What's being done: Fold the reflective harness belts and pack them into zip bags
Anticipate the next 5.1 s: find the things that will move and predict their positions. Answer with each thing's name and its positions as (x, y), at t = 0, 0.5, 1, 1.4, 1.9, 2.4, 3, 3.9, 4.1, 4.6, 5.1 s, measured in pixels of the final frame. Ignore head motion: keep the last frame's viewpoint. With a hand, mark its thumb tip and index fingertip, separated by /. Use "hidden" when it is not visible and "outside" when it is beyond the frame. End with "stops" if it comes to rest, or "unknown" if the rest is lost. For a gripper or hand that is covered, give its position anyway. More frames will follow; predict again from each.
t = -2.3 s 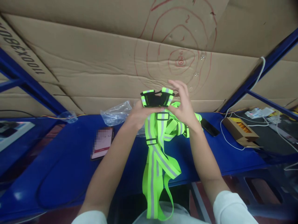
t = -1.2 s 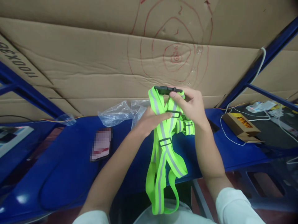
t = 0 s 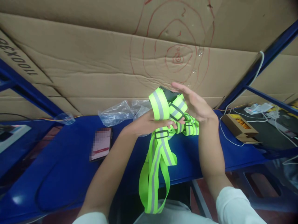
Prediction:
neon green reflective harness belt: (162, 136) (166, 142) (159, 136) (158, 134) (155, 131) (152, 126) (158, 131) (160, 136) (158, 136) (161, 138) (169, 135)
left hand: (178, 123)/(182, 121) (159, 114)/(167, 105) (159, 100)/(157, 92) (157, 96)/(155, 90) (155, 97)/(153, 84) (148, 94)/(150, 87) (160, 103)/(158, 90) (168, 112)/(160, 101) (168, 111)/(161, 101) (172, 120)/(171, 107) (180, 119)/(183, 116)
right hand: (188, 96)/(170, 87) (173, 100)/(168, 94) (163, 104)/(159, 97) (160, 110)/(157, 101) (157, 104)/(153, 103) (158, 97)/(154, 98) (160, 103)/(158, 99) (166, 116)/(168, 116) (174, 110)/(169, 94) (166, 115)/(169, 109) (169, 104)/(171, 94)

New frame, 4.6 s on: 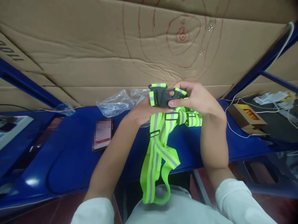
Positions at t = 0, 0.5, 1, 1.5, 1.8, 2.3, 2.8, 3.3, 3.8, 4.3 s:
neon green reflective harness belt: (161, 131) (170, 127) (166, 126) (148, 115) (151, 121) (159, 112) (160, 113) (157, 111) (165, 115) (159, 108)
left hand: (174, 111)/(173, 96) (182, 110)/(186, 107) (177, 107)/(185, 109) (162, 88)/(167, 92) (164, 89)/(174, 95) (148, 72)/(170, 84) (147, 69)/(174, 87) (158, 99)/(162, 77) (165, 96)/(175, 92) unknown
right hand: (166, 105)/(170, 98) (171, 92)/(172, 81) (176, 88)/(173, 76) (170, 95)/(159, 75) (166, 88)/(165, 93) (171, 78)/(168, 73) unknown

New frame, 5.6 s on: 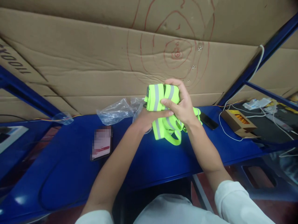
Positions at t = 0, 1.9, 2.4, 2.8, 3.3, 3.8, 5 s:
neon green reflective harness belt: (163, 107) (162, 116) (157, 114) (162, 108) (158, 97) (145, 102) (165, 93)
right hand: (161, 100)/(165, 84) (163, 106)/(151, 93) (160, 108)/(155, 90) (161, 117)/(159, 92) (156, 104)/(155, 84) (145, 129)/(140, 92) unknown

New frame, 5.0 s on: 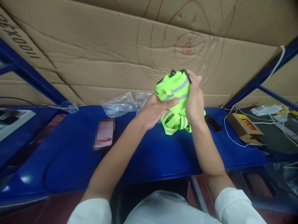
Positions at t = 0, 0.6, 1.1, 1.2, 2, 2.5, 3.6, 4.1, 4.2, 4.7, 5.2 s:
neon green reflective harness belt: (174, 89) (172, 89) (175, 91) (170, 91) (175, 88) (173, 90) (187, 99) (178, 107) (177, 107) (172, 109) (173, 111)
clear plastic zip bag: (119, 105) (119, 105) (119, 105) (119, 105) (117, 105) (119, 106) (159, 101) (151, 104) (150, 105) (144, 105) (145, 107)
left hand: (184, 101)/(180, 83) (181, 101)/(173, 79) (179, 105)/(172, 81) (176, 104)/(167, 78) (133, 109)/(130, 91) (135, 111)/(132, 97) (181, 114)/(176, 82) (176, 121)/(178, 88) (176, 122)/(178, 87) (173, 121)/(173, 85) (173, 121)/(179, 90)

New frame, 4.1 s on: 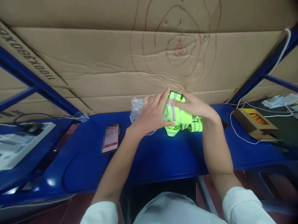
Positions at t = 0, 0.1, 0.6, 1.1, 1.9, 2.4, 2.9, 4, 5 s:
neon green reflective harness belt: (173, 108) (172, 109) (167, 111) (169, 113) (168, 114) (159, 110) (152, 107) (138, 139) (160, 115)
clear plastic zip bag: (145, 109) (144, 110) (136, 110) (135, 113) (133, 113) (123, 112) (122, 110) (134, 133) (153, 111)
left hand: (174, 122)/(171, 90) (174, 124)/(171, 89) (171, 122)/(166, 87) (170, 122)/(171, 92) (174, 117)/(169, 99) (168, 116)/(162, 80) (163, 113)/(156, 78) (158, 113)/(163, 101) (160, 108)/(158, 104)
right hand: (168, 101)/(170, 98) (168, 96)/(169, 94) (163, 96)/(167, 101) (167, 95)/(168, 101) (166, 95)/(168, 107) (154, 104)/(157, 109) (152, 106)/(150, 105) (149, 122)/(150, 115) (165, 108)/(165, 101)

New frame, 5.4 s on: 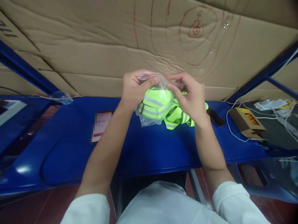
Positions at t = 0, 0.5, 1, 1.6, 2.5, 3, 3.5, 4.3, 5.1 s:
neon green reflective harness belt: (157, 103) (170, 102) (156, 104) (149, 98) (158, 102) (161, 104) (164, 103) (168, 110) (173, 112)
clear plastic zip bag: (156, 96) (169, 94) (160, 95) (153, 90) (159, 94) (161, 95) (165, 97) (168, 102) (173, 103)
left hand: (164, 75)/(161, 78) (168, 80)/(168, 80) (151, 63)/(155, 77) (131, 43)/(143, 62) (148, 50)/(155, 68) (154, 57)/(159, 71) (158, 61)/(161, 72) (168, 71)/(171, 79) (177, 80)/(176, 85)
right hand: (170, 81)/(168, 78) (189, 69)/(185, 81) (188, 82)/(185, 85) (175, 87)/(178, 88) (176, 85)/(179, 89) (174, 88)/(176, 90) (175, 88)/(179, 89) (173, 90)/(177, 92) (182, 90)/(182, 91)

